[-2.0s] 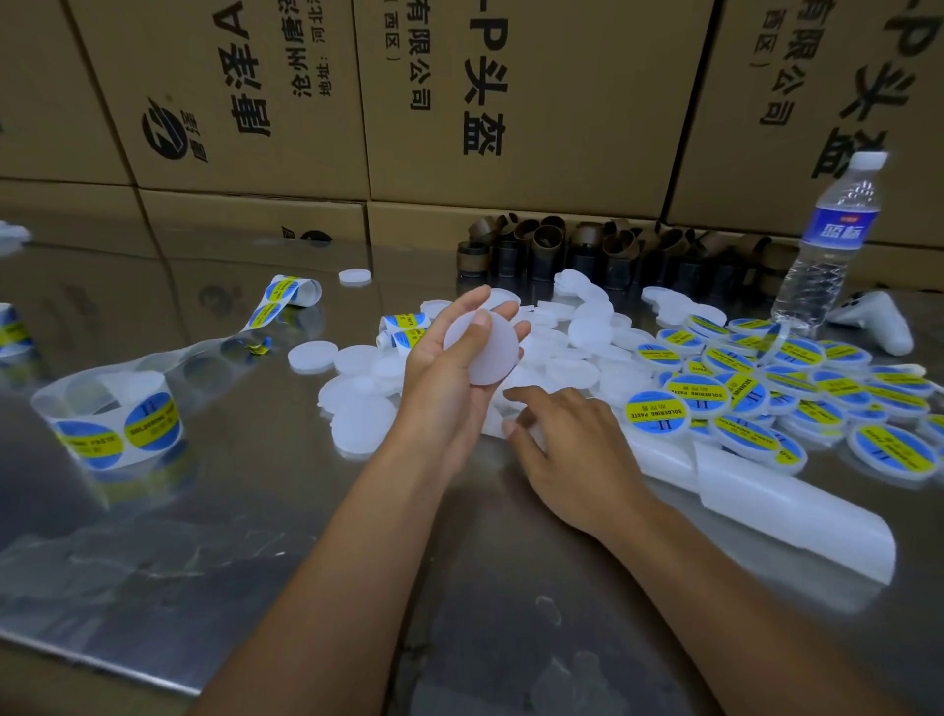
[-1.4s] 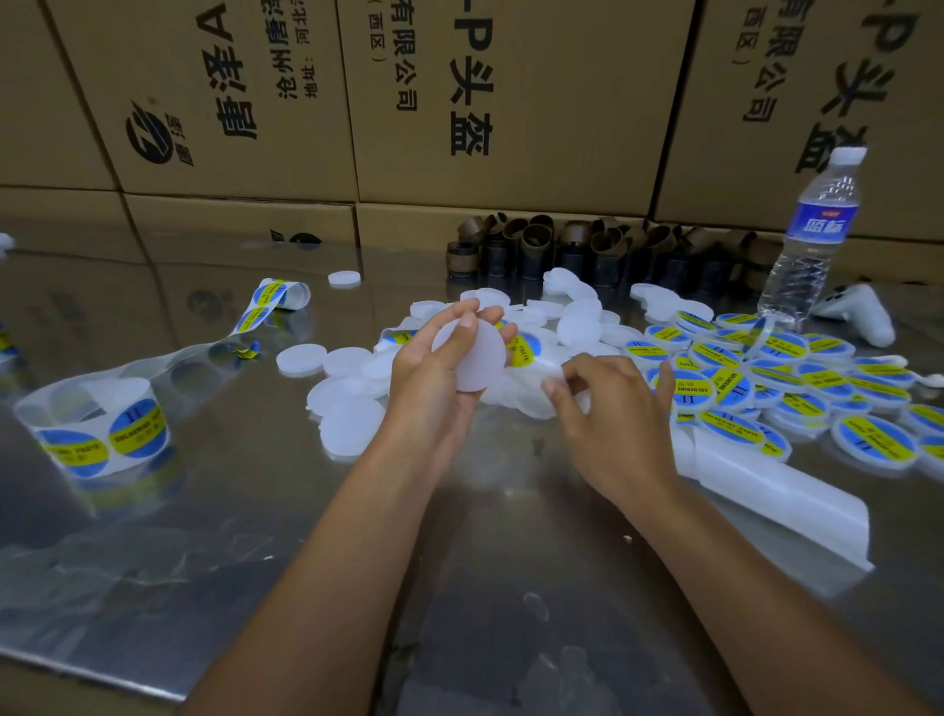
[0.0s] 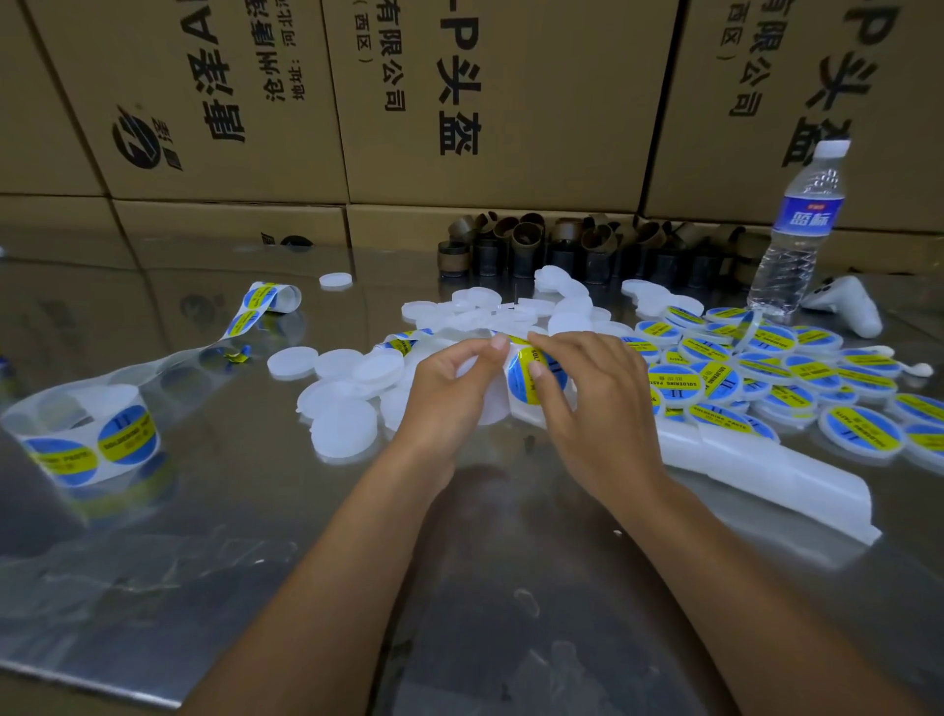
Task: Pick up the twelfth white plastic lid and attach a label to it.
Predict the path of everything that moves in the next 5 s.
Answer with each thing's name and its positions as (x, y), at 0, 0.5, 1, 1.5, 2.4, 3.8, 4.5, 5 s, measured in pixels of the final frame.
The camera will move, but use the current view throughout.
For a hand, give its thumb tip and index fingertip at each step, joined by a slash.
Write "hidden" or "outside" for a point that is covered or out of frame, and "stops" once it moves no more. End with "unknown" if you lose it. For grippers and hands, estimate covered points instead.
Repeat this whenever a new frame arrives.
white plastic lid: (484, 387) (481, 384) (465, 378) (447, 376) (492, 385) (509, 387) (512, 388) (515, 380)
label strip with white backing: (534, 387) (534, 396) (525, 388) (512, 387) (573, 423) stops
round blue and yellow label: (531, 373) (531, 381) (525, 388) (539, 390) (528, 340) (511, 385) (512, 388) (515, 379)
left hand: (505, 332)/(520, 345) (510, 331)/(528, 356) (501, 342)/(497, 357) (497, 351)/(473, 356) (475, 325)/(520, 341) (509, 347)/(532, 343) (517, 353)/(543, 344) (509, 338)/(539, 330)
right hand: (536, 363)/(530, 338) (531, 361)/(533, 352) (537, 373)/(531, 374) (555, 369)/(551, 375) (560, 336)/(544, 341) (517, 373)/(526, 376) (523, 366)/(540, 374) (527, 351)/(529, 382)

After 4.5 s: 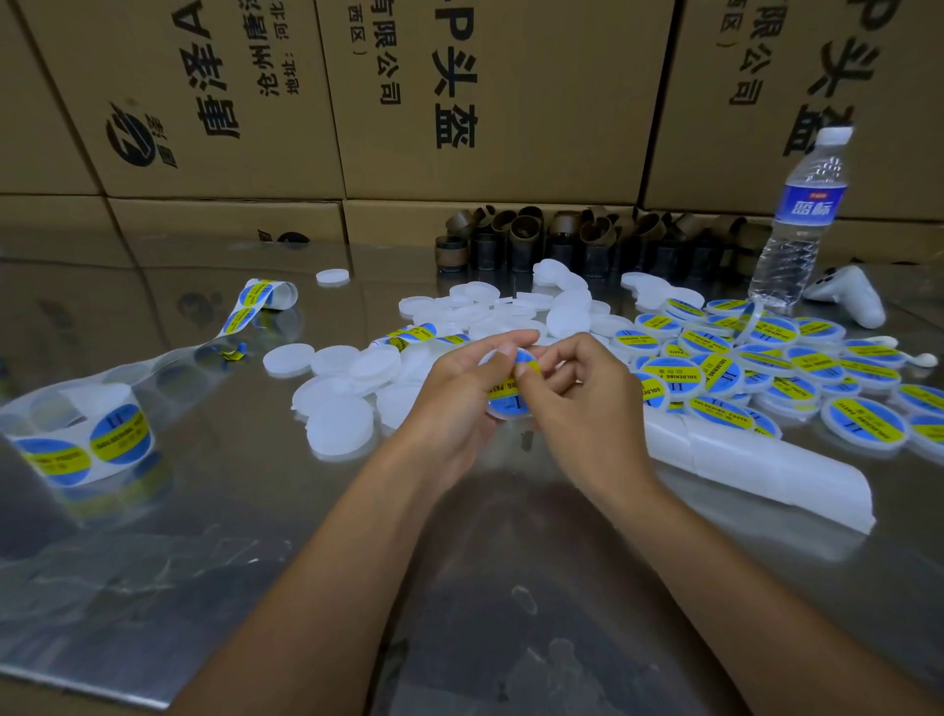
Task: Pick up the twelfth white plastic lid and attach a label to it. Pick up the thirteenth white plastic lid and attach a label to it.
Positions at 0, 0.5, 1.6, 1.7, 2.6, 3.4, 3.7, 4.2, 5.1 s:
white plastic lid: (509, 382) (512, 375) (519, 364) (515, 360) (654, 328) hidden hidden hidden hidden
white plastic lid: hidden hidden hidden hidden hidden (597, 372) (597, 372) (596, 353) (511, 372)
round blue and yellow label: (509, 382) (512, 373) (519, 363) (515, 360) (654, 325) hidden hidden hidden hidden
left hand: (514, 347)/(541, 337) (505, 332)/(536, 324) (517, 344)/(537, 320) (510, 342)/(534, 317) (484, 350)/(505, 336) (456, 325)/(472, 310) (460, 327)/(475, 314) (459, 328)/(472, 312) (529, 337)/(542, 315)
right hand: (520, 360)/(537, 368) (523, 345)/(527, 376) (543, 332)/(539, 353) (524, 352)/(536, 352) (668, 322)/(689, 300) (602, 372)/(607, 356) (602, 395)/(577, 383) (607, 331)/(599, 346) (537, 333)/(525, 342)

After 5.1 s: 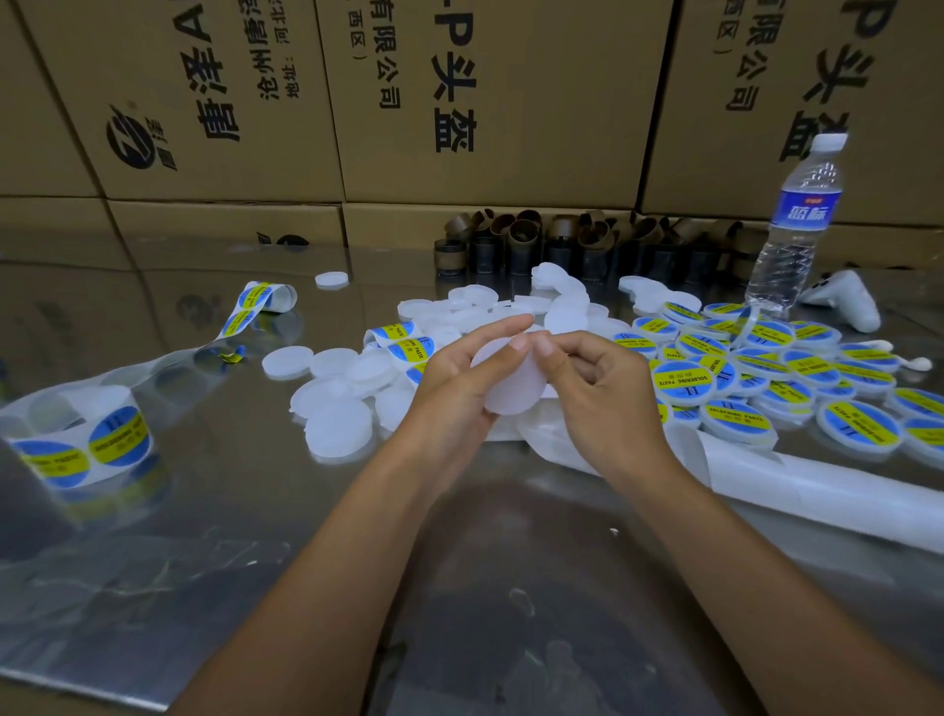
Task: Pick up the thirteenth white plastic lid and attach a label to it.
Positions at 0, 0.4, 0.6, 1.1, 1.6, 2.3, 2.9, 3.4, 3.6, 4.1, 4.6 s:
white plastic lid: (509, 375) (466, 356) (460, 352) (462, 355) (446, 372) (435, 369) (448, 367) (455, 368) (451, 369) (434, 372) (437, 371)
label strip with white backing: (552, 433) (522, 419) (503, 415) (521, 397) (551, 357) (531, 391) (524, 378) (522, 384) (520, 384) (510, 384) (527, 394)
round blue and yellow label: hidden hidden hidden (492, 390) (543, 355) (520, 376) (519, 377) (520, 386) (519, 385) (522, 388) hidden
left hand: (527, 340)/(540, 318) (471, 319)/(486, 306) (460, 316)/(473, 300) (465, 322)/(479, 302) (467, 341)/(470, 331) (473, 347)/(448, 327) (486, 337)/(463, 320) (496, 345)/(475, 323) (491, 348)/(470, 328) (481, 356)/(454, 339) (482, 359)/(454, 338)
right hand: (535, 336)/(523, 345) (527, 371)/(509, 370) (493, 393)/(503, 398) (521, 375)/(529, 370) (583, 346)/(584, 353) (549, 366)/(553, 358) (507, 384)/(511, 337) (509, 388)/(518, 366) (510, 385)/(518, 373) (529, 379)/(525, 381) (573, 328)/(582, 369)

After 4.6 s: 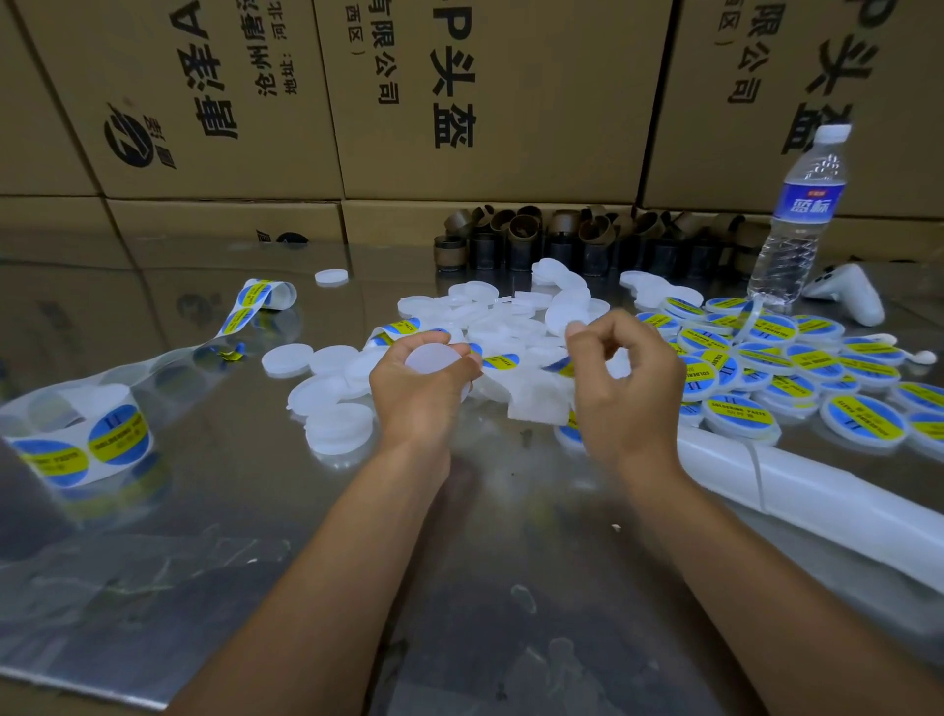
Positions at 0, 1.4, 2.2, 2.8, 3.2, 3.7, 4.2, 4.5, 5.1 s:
white plastic lid: (437, 368) (493, 365) (504, 366) (505, 366) (506, 368) (500, 362) (520, 364) (521, 353) (537, 348)
label strip with white backing: (528, 390) (537, 419) stops
round blue and yellow label: hidden (504, 367) (506, 366) (505, 366) (508, 368) (502, 362) (522, 364) (521, 353) (537, 345)
left hand: (482, 356)/(454, 334) (441, 303)/(511, 323) (520, 342)/(531, 322) (517, 340)/(532, 322) (513, 334)/(534, 322) (497, 323)/(528, 316) (521, 326)/(545, 322) (508, 327)/(533, 332) (556, 367)/(546, 329)
right hand: (574, 323)/(583, 364) (508, 355)/(519, 356) (514, 348)/(523, 357) (529, 340)/(520, 354) (537, 347)/(527, 353) (524, 349)/(554, 384) (541, 322)/(537, 366) (526, 334)/(542, 345) (565, 318)/(558, 340)

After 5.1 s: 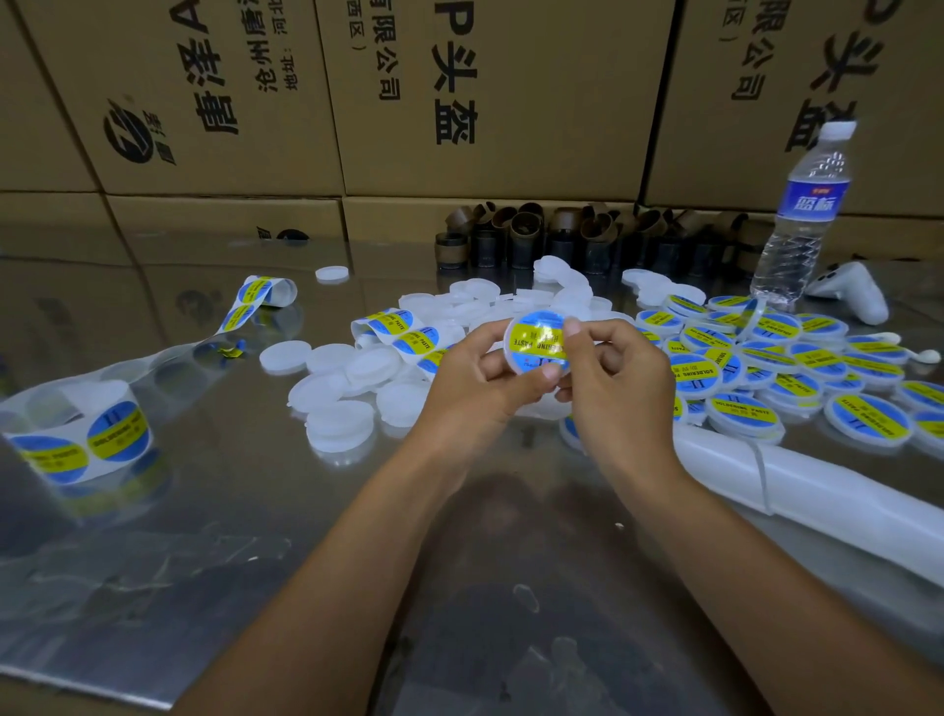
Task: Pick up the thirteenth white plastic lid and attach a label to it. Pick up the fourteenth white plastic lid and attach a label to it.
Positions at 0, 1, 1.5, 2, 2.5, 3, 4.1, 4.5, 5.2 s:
white plastic lid: (540, 345) (615, 312) (661, 365) hidden hidden hidden hidden hidden hidden
white plastic lid: hidden hidden hidden hidden (588, 398) (561, 323) (476, 353) (465, 353) (452, 382)
label strip with white backing: (543, 407) (543, 407) (543, 407) (543, 407) (543, 407) (543, 407) (525, 415) (553, 388) (568, 332)
round blue and yellow label: (540, 343) (615, 310) (661, 362) hidden hidden hidden hidden hidden hidden
left hand: (559, 364)/(548, 326) (483, 325)/(497, 312) (470, 327)/(486, 315) (469, 324)/(487, 313) (471, 324)/(490, 314) (471, 324)/(489, 314) (468, 300)/(492, 301) (458, 300)/(479, 300) (455, 319)/(467, 332)
right hand: (569, 315)/(562, 337) (621, 310)/(638, 307) (660, 356)/(681, 342) (575, 389)/(542, 370) (573, 388)/(550, 390) (582, 315)/(576, 331) (502, 406)/(518, 364) (534, 378)/(536, 366) (590, 318)/(602, 322)

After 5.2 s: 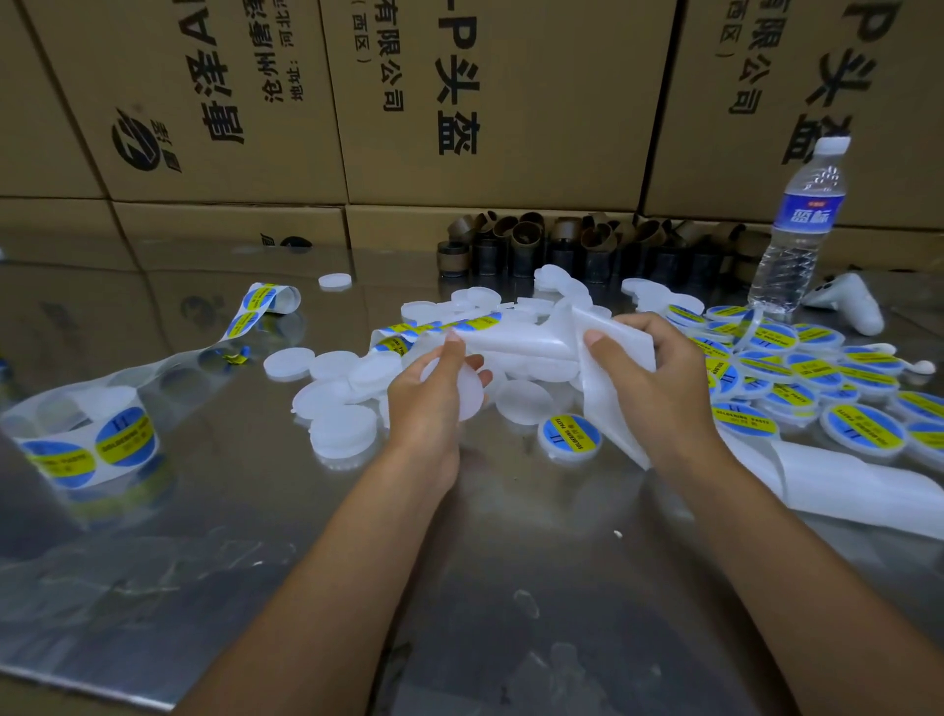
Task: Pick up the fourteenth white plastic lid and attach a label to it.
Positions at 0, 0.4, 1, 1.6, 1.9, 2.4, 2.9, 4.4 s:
white plastic lid: (454, 390) (443, 388) (473, 379) (488, 376) (487, 376) (477, 378) (470, 383) (491, 370)
label strip with white backing: (568, 343) (570, 349) (541, 364) (546, 377) (542, 385) (528, 361) (515, 363) (720, 467)
round blue and yellow label: (476, 322) (481, 339) (523, 359) (553, 361) (547, 367) (540, 379) (541, 376) (497, 370)
left hand: (457, 328)/(469, 341) (461, 339)/(453, 341) (501, 341)/(500, 342) (528, 345)/(534, 323) (525, 335)/(532, 329) (506, 348)/(517, 353) (494, 360)/(503, 357) (449, 309)/(516, 328)
right hand: (590, 329)/(602, 333) (606, 325)/(616, 338) (559, 353)/(552, 326) (555, 341)/(552, 319) (551, 347)/(551, 332) (554, 361)/(544, 356) (567, 362)/(555, 359) (511, 367)/(519, 363)

